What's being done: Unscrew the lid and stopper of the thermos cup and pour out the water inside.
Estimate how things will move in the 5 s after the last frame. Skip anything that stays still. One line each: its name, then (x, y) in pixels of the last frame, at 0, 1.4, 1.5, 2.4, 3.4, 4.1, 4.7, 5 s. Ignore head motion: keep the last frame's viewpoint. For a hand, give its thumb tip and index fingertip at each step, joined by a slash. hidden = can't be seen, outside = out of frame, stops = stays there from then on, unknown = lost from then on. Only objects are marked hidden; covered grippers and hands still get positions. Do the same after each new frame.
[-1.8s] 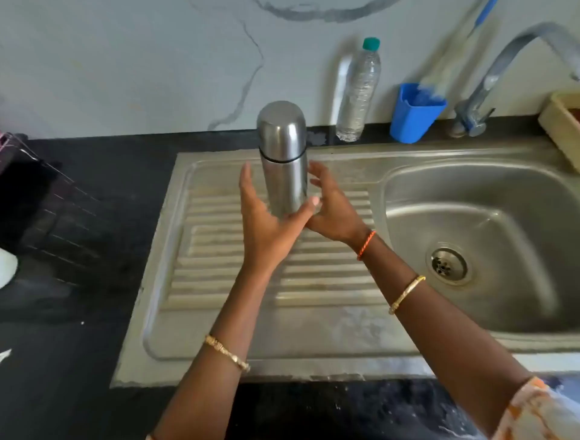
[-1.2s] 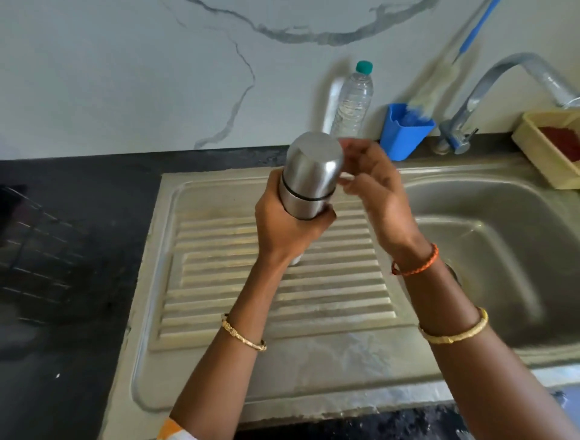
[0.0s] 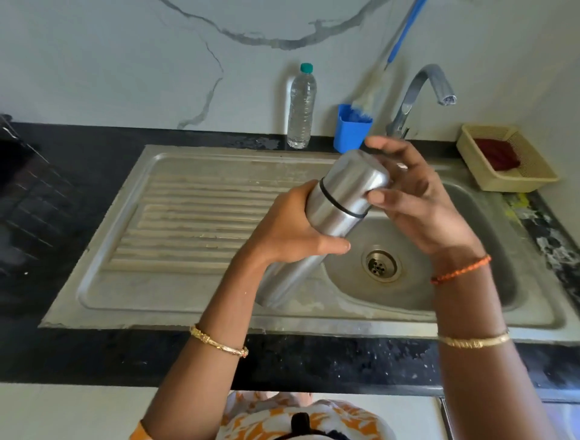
stainless steel thermos body: (304, 247) (303, 245) (302, 245) (290, 238) (231, 225) (231, 223) (272, 234) (274, 237)
steel cup-shaped thermos lid: (354, 182) (347, 184) (346, 186) (334, 180) (282, 191) (270, 188) (252, 184) (252, 184)
black thermos stopper: hidden hidden hidden hidden (227, 156) (251, 158) (316, 171) (322, 168)
left hand: (350, 245)/(340, 198) (346, 241)/(334, 191) (345, 240)/(334, 192) (327, 238)/(319, 194) (258, 205)/(235, 174) (266, 208)/(246, 178) (306, 235)/(297, 198) (308, 239)/(310, 208)
right hand: (362, 196)/(363, 147) (345, 210)/(322, 146) (336, 182)/(339, 118) (326, 205)/(316, 164) (274, 209)/(289, 181) (270, 135)/(279, 156) (295, 161)/(323, 181) (297, 160)/(315, 174)

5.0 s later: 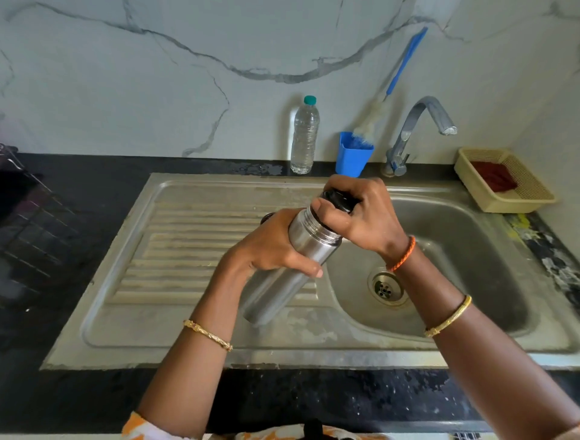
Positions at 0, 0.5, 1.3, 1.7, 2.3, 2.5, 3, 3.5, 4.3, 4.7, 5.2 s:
stainless steel thermos body: (289, 270) (290, 257) (287, 252) (297, 232) (281, 247) (287, 235) (279, 262) (273, 261) (259, 252) (219, 261) (202, 271)
black thermos stopper: (337, 202) (336, 205) (319, 193) (329, 192) (325, 193) (329, 201) (321, 191) (314, 193) (305, 175) (285, 251) (269, 260)
left hand: (325, 273)/(324, 240) (331, 259)/(315, 221) (327, 245)/(307, 205) (327, 238)/(305, 201) (320, 250)/(308, 206) (318, 249)/(307, 201) (312, 260)/(311, 221) (310, 259)/(303, 216) (289, 250)/(272, 212) (246, 254)/(223, 226) (230, 262)/(210, 235)
right hand: (314, 196)/(330, 207) (323, 180)/(339, 194) (305, 185)/(328, 194) (314, 191)/(323, 190) (326, 212)/(303, 166) (304, 193)/(329, 194) (345, 205)/(303, 188) (322, 208)/(294, 182) (310, 207)/(315, 157) (281, 269)/(286, 240) (264, 278)/(276, 251)

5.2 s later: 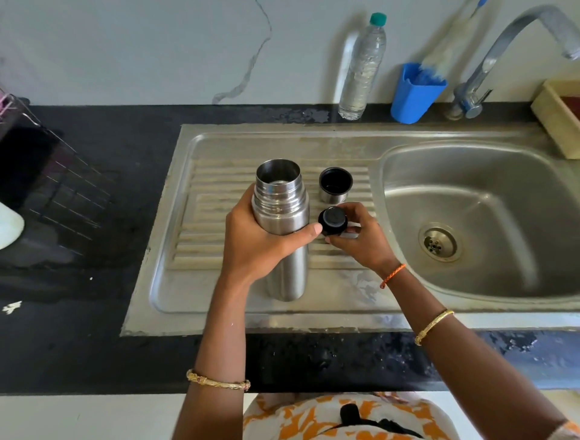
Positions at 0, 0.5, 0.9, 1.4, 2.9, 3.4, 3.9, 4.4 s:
stainless steel thermos body: (284, 239) (327, 227) (460, 224) outside outside outside outside outside
left hand: (315, 228)/(287, 197) (373, 213)/(345, 180) (524, 200)/(492, 181) outside (569, 206)/(559, 216) (568, 202)/(559, 214) (567, 197)/(541, 216) (560, 196)/(534, 218)
right hand: (328, 240)/(338, 210) (347, 255)/(343, 217) (433, 251)/(449, 206) outside/(559, 229) outside/(564, 225) outside/(566, 227) outside/(571, 238) outside/(569, 244)

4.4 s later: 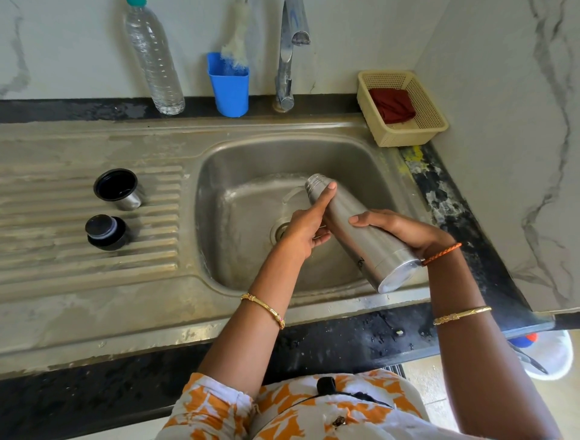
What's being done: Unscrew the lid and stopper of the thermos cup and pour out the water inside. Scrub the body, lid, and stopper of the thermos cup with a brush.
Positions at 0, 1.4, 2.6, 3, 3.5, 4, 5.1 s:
stainless steel thermos body: (362, 234) (348, 202) (286, 193) (255, 167) (213, 131) (210, 136) (207, 130)
blue and white bottle brush: (239, 27) (239, 27) (239, 27) (239, 27) (239, 27) outside outside
left hand: (336, 184)/(332, 207) (305, 197)/(315, 210) (277, 166)/(258, 161) (259, 139)/(216, 99) (219, 96)/(193, 84) (218, 100)/(198, 89) (216, 94)/(192, 76)
right hand: (351, 222)/(342, 231) (358, 190)/(323, 207) (291, 226)/(293, 176) (250, 204)/(263, 158) (231, 40)/(236, 36) outside outside

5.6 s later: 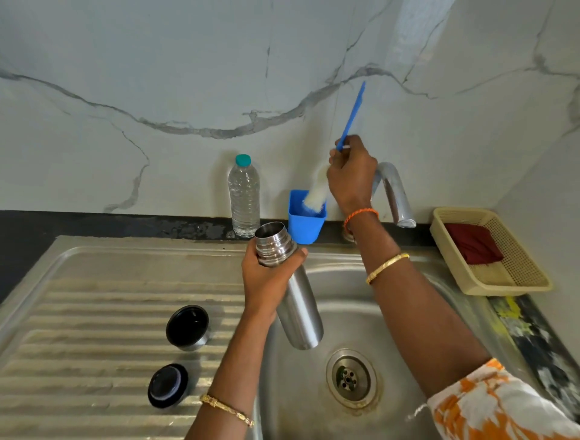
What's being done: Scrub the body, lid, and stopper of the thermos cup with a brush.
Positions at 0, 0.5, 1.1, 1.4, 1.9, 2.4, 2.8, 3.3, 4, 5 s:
stainless steel thermos body: (292, 290) (298, 307) (323, 400) (337, 431) (352, 382) (355, 400) (357, 416) (372, 412) (413, 423) (325, 331)
blue and white bottle brush: (336, 156) (396, 117) (465, 318) (534, 399) (543, 403) (576, 392) (530, 336) (468, 335) (499, 340) (435, 406)
left hand: (306, 254)/(282, 235) (312, 265)/(286, 244) (347, 355)/(319, 336) (363, 395)/(337, 367) (383, 394)/(367, 356) (390, 416)/(379, 363) (397, 421)/(392, 372) (408, 416)/(398, 375) (369, 371)/(301, 356) (362, 323)/(329, 323)
right hand: (338, 151)/(338, 145) (394, 99)/(409, 108) (487, 320)/(495, 317) outside outside outside (556, 324)/(574, 329) (477, 323)/(491, 327) (515, 326)/(527, 327) outside

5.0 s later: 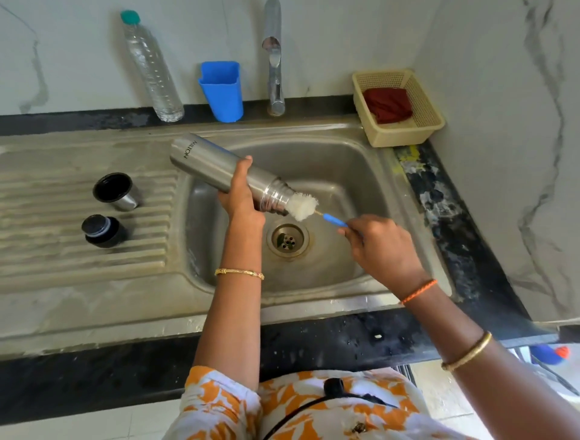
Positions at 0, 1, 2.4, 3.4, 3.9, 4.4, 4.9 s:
stainless steel thermos body: (232, 174) (234, 173) (233, 188) (232, 180) (228, 180) (234, 166) (244, 174)
blue and white bottle brush: (317, 213) (297, 213) (304, 217) (298, 222) (299, 206) (297, 220) (315, 207)
left hand: (257, 158)/(241, 174) (254, 157)/(249, 168) (225, 154)/(231, 172) (228, 158)/(240, 162) (229, 158)/(234, 166) (234, 143)/(243, 151) (228, 137)/(234, 165)
right hand: (343, 226)/(349, 230) (311, 218)/(311, 232) (326, 223)/(323, 221) (311, 228)/(307, 242) (315, 215)/(313, 209) (309, 224)/(311, 236) (333, 212)/(332, 209)

